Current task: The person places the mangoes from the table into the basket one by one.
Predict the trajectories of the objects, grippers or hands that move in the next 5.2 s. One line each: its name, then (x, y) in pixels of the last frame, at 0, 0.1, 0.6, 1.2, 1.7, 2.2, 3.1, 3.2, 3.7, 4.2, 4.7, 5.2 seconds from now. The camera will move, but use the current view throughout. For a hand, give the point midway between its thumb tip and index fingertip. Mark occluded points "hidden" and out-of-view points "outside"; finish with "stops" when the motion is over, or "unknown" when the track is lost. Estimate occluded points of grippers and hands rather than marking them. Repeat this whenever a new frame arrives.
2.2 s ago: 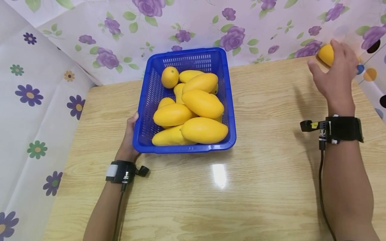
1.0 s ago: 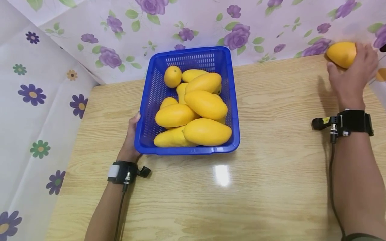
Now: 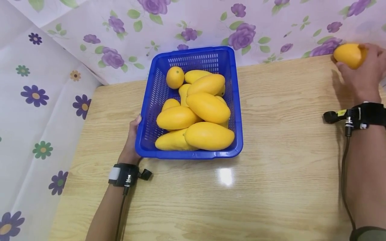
yellow mango: (350, 56) (350, 56) (354, 57) (356, 57) (356, 54) (358, 48) (361, 33) (362, 31) (359, 25) (354, 23) (348, 22) (344, 22)
right hand: (345, 54) (346, 54) (349, 56) (350, 57) (349, 56) (350, 47) (354, 34) (355, 32) (352, 25) (347, 23) (342, 21) (338, 20)

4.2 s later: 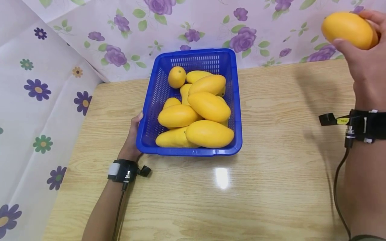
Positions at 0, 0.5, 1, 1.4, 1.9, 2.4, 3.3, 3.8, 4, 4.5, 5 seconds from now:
yellow mango: (349, 31) (344, 29) (341, 29) (337, 30) (325, 32) (305, 40) (271, 58) (256, 69) (253, 72) (246, 77) (234, 86)
right hand: (343, 30) (338, 28) (335, 27) (332, 28) (321, 31) (298, 40) (266, 61) (250, 70) (247, 73) (240, 78) (230, 87)

